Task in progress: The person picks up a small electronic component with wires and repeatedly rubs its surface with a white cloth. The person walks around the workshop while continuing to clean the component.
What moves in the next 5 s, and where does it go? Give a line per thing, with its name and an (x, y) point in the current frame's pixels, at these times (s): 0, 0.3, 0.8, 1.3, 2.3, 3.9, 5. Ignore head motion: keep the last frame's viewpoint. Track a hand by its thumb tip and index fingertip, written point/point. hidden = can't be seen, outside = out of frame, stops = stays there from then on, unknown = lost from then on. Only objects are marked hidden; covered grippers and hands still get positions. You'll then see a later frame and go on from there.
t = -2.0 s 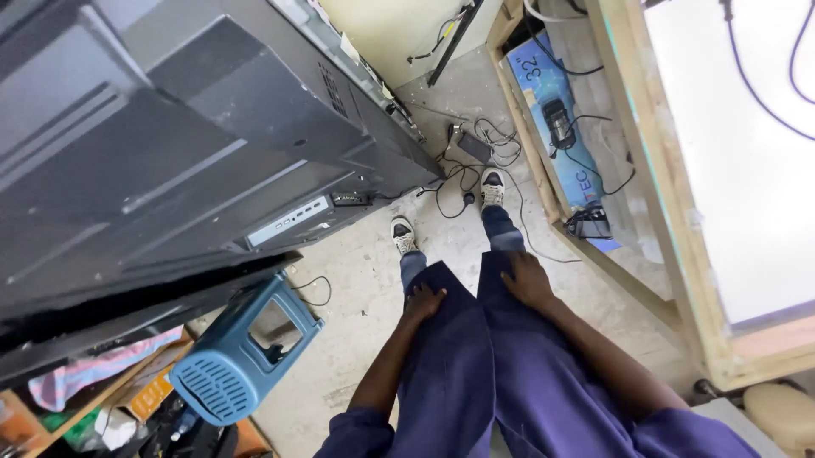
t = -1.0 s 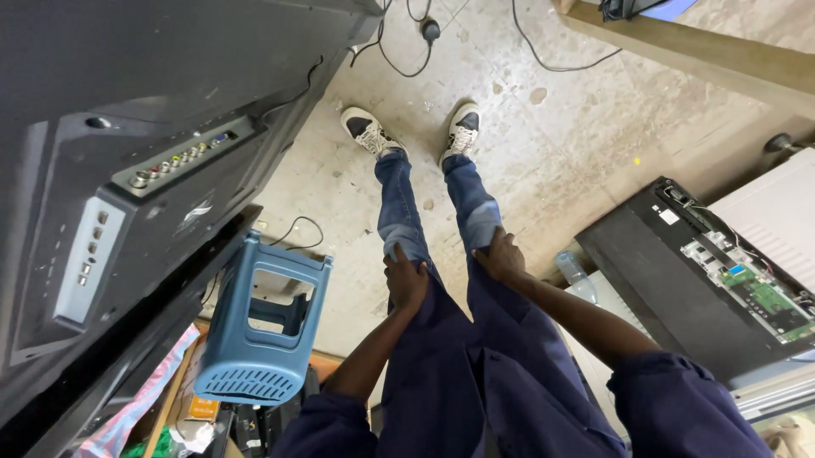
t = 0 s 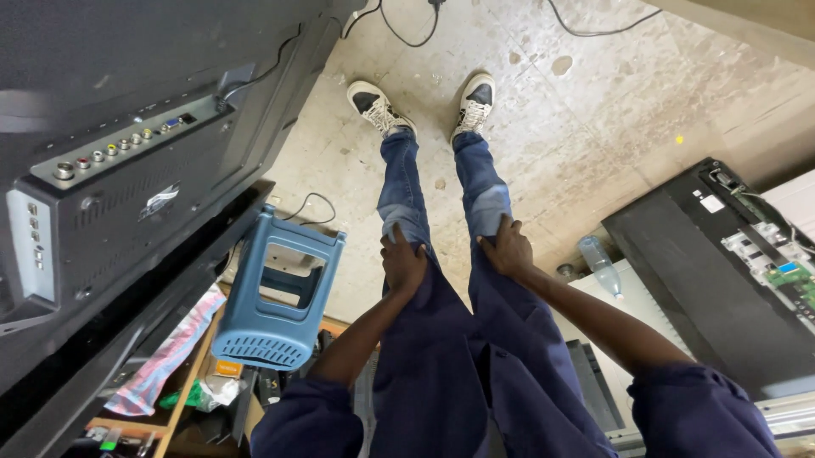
left hand: (422, 246)/(393, 225) (426, 233)/(409, 204) (413, 216)/(408, 186) (431, 220)/(422, 192) (437, 186)/(442, 172) (421, 192)/(413, 181) (424, 190)/(415, 179)
right hand: (478, 239)/(504, 219) (461, 242)/(488, 225) (448, 247)/(470, 243) (475, 248)/(495, 242) (511, 170)/(522, 153) outside outside

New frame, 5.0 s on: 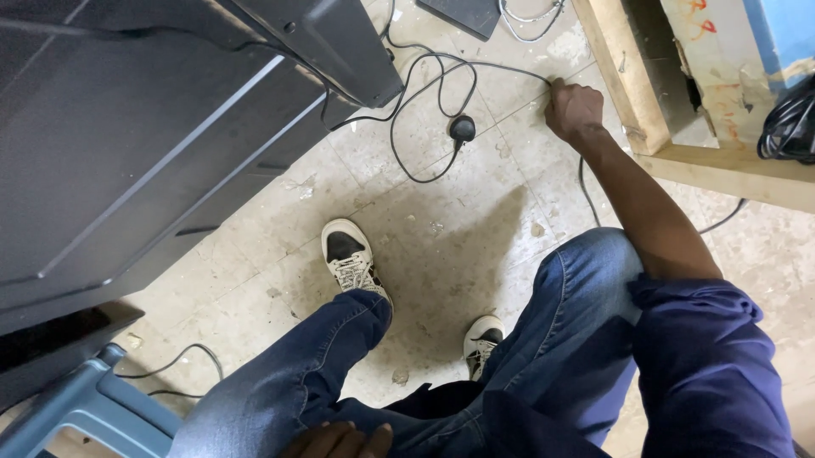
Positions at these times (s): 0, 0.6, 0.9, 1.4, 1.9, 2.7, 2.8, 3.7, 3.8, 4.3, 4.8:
right hand: (556, 96)/(558, 94) (548, 99)/(550, 94) (547, 100)/(548, 79) (546, 100)/(544, 66) (557, 99)/(553, 65) (575, 93)/(596, 52) (580, 91)/(608, 45) (586, 101)/(626, 57) (587, 101)/(627, 56) (587, 104)/(626, 58) (593, 105)/(627, 59)

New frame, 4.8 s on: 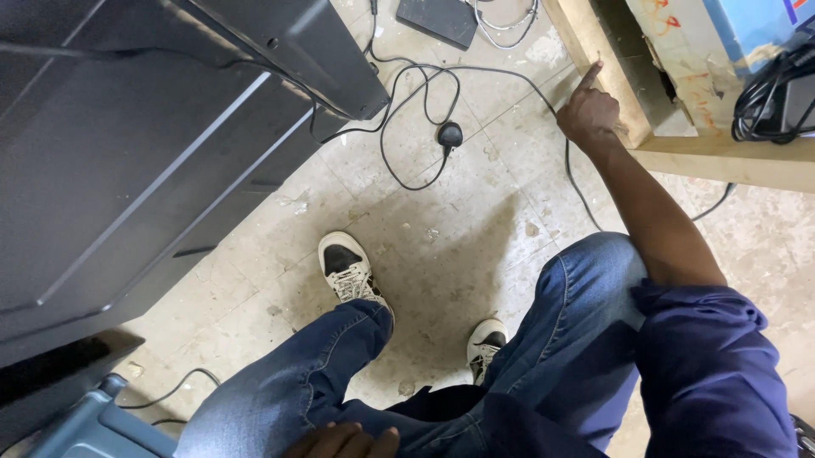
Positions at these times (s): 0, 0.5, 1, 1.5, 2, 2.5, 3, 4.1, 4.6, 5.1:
right hand: (571, 106)/(599, 61) (572, 109)/(600, 62) (572, 110)/(598, 62) (571, 111)/(597, 61) (572, 110)/(598, 62) (493, 138)/(468, 107) (483, 146)/(449, 127) (486, 143)/(452, 117) (487, 142)/(453, 114) (491, 137)/(455, 110)

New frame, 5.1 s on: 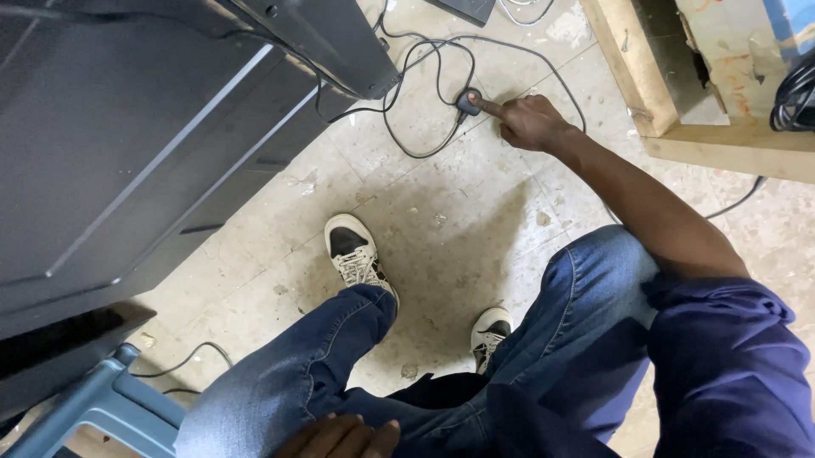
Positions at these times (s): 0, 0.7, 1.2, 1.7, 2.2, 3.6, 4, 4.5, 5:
left hand: (399, 451)/(395, 427) (406, 457)/(395, 424) (401, 452)/(396, 422) (388, 328)/(382, 327) outside unknown
right hand: (507, 123)/(470, 93) (507, 124)/(472, 93) (508, 126)/(473, 94) (498, 133)/(483, 94) outside outside unknown

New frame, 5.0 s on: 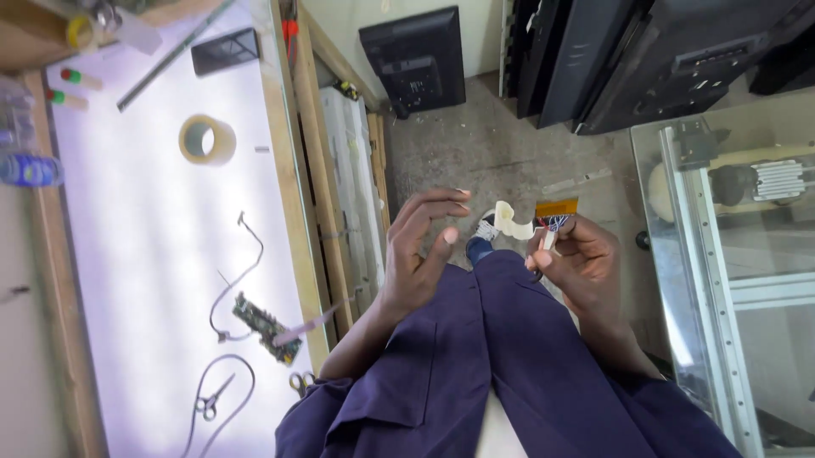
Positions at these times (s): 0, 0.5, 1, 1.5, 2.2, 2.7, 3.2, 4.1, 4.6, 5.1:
small wired cable with orange connector and white tape: (550, 216) (584, 163) (515, 299) (458, 400) (442, 352) (437, 344) (435, 339) (437, 342) (438, 343) (444, 338)
left hand: (454, 225)/(470, 209) (572, 140)/(575, 138) (518, 272)/(508, 274) (450, 394)/(445, 382) (436, 333)/(426, 335) (424, 324)/(433, 321) (431, 326)/(435, 322) (435, 329)/(437, 324) (432, 332)/(438, 326) (439, 320)/(441, 319)
right hand: (534, 254)/(545, 254) (532, 196)/(543, 197) (488, 300)/(507, 298) (435, 381)/(456, 384) (412, 344)/(439, 347) (415, 335)/(438, 349) (418, 329)/(437, 348) (423, 333)/(443, 350) (422, 336)/(441, 350) (432, 327)/(441, 369)

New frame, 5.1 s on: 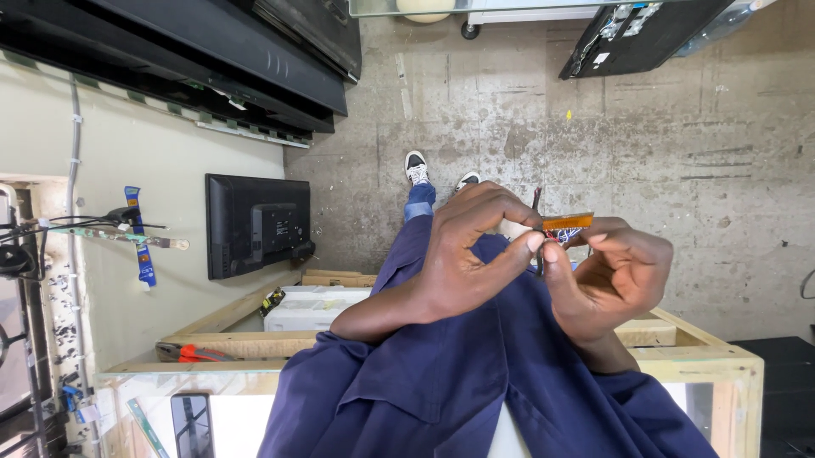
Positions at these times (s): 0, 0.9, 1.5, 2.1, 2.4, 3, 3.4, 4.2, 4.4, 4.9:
small wired cable with orange connector and white tape: (562, 229) (557, 226) (557, 225) (555, 225) (553, 226) (549, 224) (546, 223) (555, 225) stops
left hand: (540, 231)/(538, 229) (539, 230)/(537, 232) (529, 231)/(542, 237) (529, 233)/(533, 237) (528, 229)/(532, 237) (525, 233)/(532, 233) (522, 229)/(527, 236) (544, 255)/(534, 230) (535, 230)/(534, 232) (535, 233)/(534, 230)
right hand: (545, 244)/(599, 240) (537, 226)/(552, 233) (541, 232)/(552, 239) (538, 234)/(550, 240) (540, 232)/(547, 240) (537, 228)/(541, 239) (535, 229)/(540, 241) (542, 226)/(552, 237) (541, 227)/(551, 236) (562, 241)/(554, 226)

